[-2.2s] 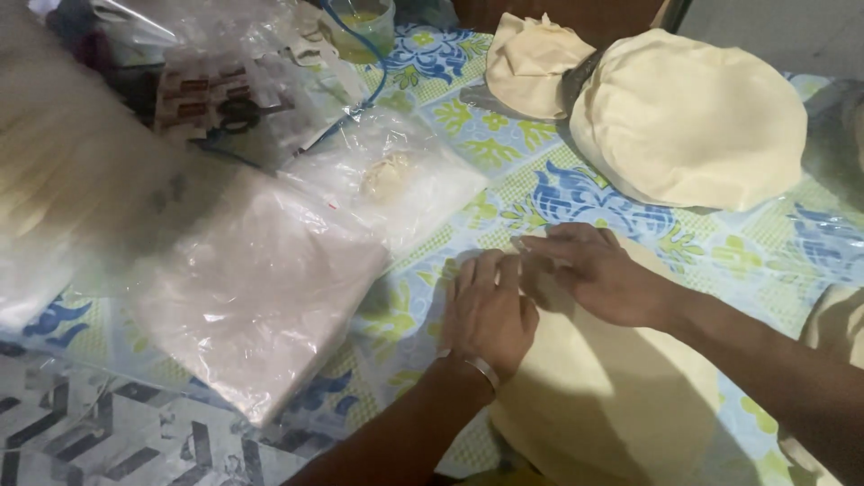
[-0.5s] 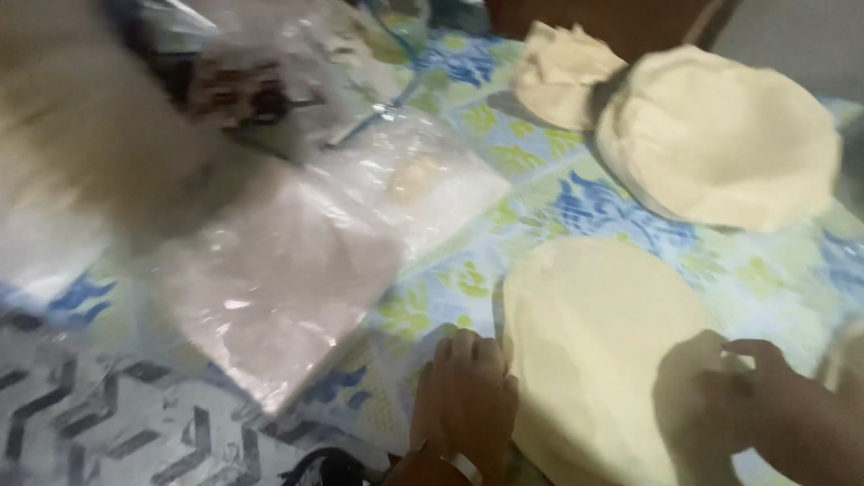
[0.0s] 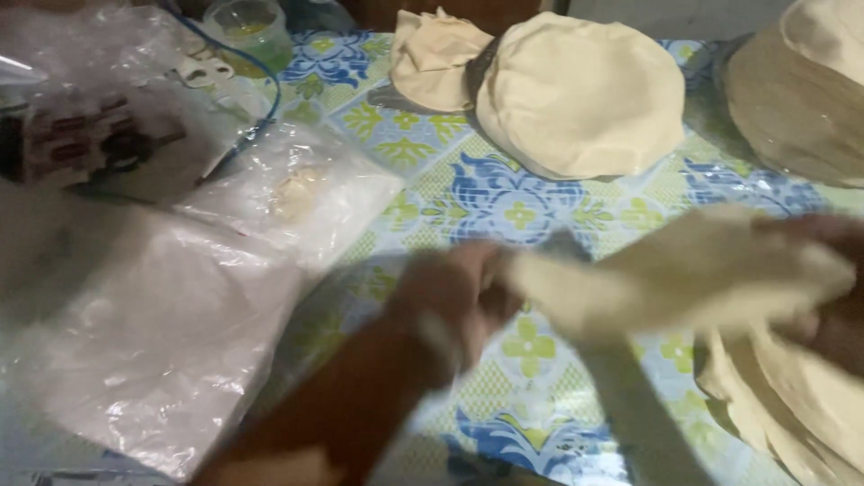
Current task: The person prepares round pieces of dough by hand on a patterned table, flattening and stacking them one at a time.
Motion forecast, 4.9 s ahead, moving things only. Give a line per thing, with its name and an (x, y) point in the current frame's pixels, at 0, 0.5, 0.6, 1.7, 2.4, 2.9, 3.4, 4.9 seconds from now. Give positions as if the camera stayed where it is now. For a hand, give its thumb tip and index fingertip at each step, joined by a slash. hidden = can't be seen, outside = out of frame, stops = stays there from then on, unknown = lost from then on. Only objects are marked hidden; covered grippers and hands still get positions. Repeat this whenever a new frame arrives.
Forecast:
round thin dough wrapper: (675, 277) (623, 86) (598, 93) stops
round thin dough wrapper: hidden (856, 351) (856, 351) outside outside (719, 172) (572, 329) (572, 357)
left hand: (507, 262)/(516, 259) (608, 121)/(607, 118) (623, 187)/(624, 179) (791, 331)/(742, 298) (850, 393)/(834, 384) (677, 216)/(686, 220) (472, 341)/(477, 352) (477, 252)/(476, 247)

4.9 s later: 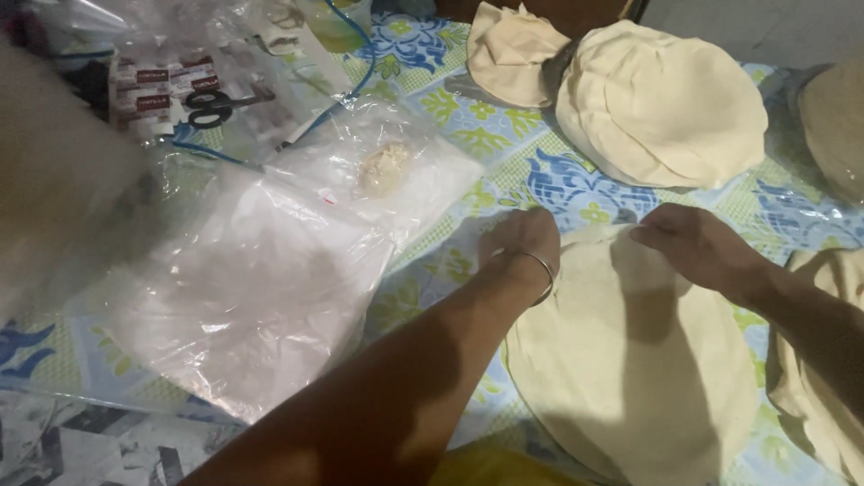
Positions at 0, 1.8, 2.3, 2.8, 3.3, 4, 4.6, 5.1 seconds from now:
round thin dough wrapper: (628, 354) (624, 336) (624, 336) (624, 336) (624, 336) (615, 336) (622, 337) (632, 333)
right hand: (634, 236)/(640, 238) (683, 198)/(678, 202) (781, 317)/(761, 305) (799, 307)/(789, 299) (689, 271)/(660, 262) (590, 321)/(552, 270) (576, 258)/(586, 211) (566, 254)/(590, 197)

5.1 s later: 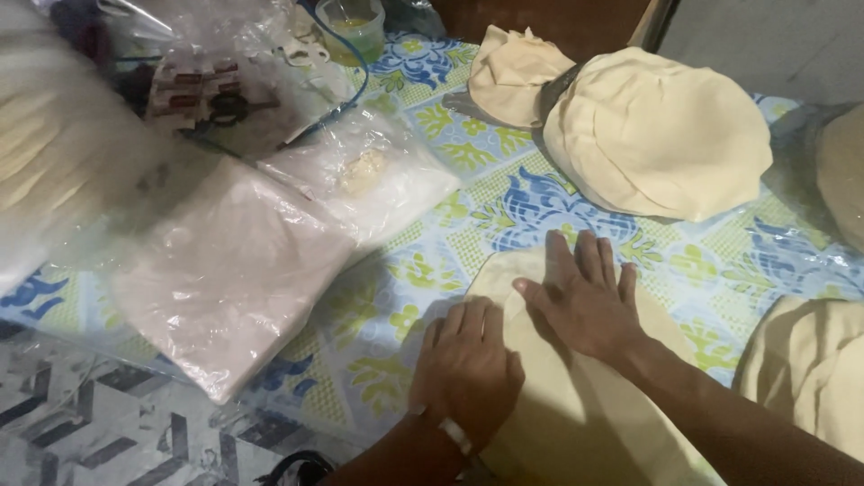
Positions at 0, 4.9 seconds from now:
round thin dough wrapper: (581, 378) (620, 105)
left hand: (512, 356)/(501, 308) outside

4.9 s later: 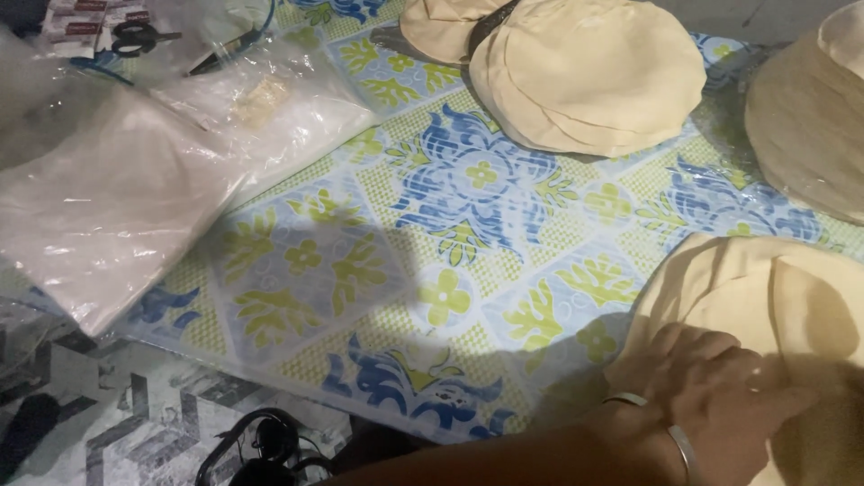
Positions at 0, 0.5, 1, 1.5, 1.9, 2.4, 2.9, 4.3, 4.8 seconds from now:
round thin dough wrapper: (783, 364) (787, 362) (680, 138) (477, 247) (458, 286) (458, 286) (458, 286) (496, 317) (497, 310)
left hand: (762, 435)/(798, 406) (759, 429)/(783, 406) (726, 93)/(670, 125) (405, 292)/(405, 301) (280, 304)/(273, 292) (253, 92)/(237, 68) (252, 94)/(258, 92) (382, 267)/(372, 226) (383, 258)/(365, 216)

